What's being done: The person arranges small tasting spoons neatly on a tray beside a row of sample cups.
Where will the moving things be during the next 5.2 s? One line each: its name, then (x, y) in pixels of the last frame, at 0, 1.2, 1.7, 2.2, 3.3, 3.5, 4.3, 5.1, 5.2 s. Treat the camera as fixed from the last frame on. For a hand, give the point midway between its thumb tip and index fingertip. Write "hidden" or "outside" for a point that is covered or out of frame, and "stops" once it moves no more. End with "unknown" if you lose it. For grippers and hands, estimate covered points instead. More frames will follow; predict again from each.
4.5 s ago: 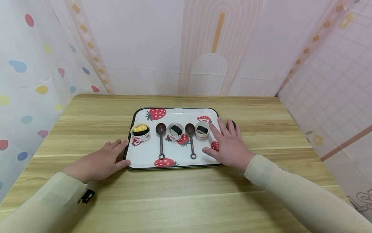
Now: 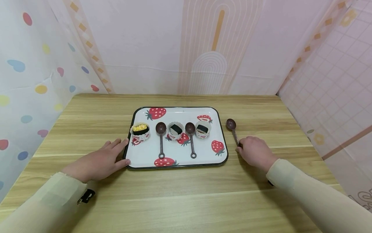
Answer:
brown plastic tasting spoon: (234, 133) (234, 133) (234, 133) (233, 133) (231, 129) (232, 129) (225, 128) (222, 131) (221, 132)
right hand: (231, 149) (230, 149) (230, 149) (229, 148) (228, 145) (227, 145) (219, 146) (216, 148) (216, 149)

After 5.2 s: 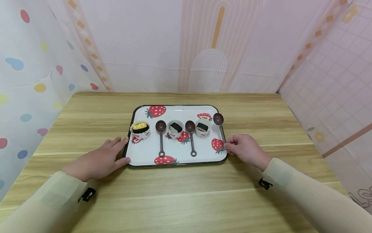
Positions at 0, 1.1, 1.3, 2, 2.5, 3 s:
brown plastic tasting spoon: (221, 130) (218, 134) (217, 134) (216, 135) (216, 135) hidden
right hand: (216, 147) (214, 150) (214, 150) (210, 152) (210, 152) unknown

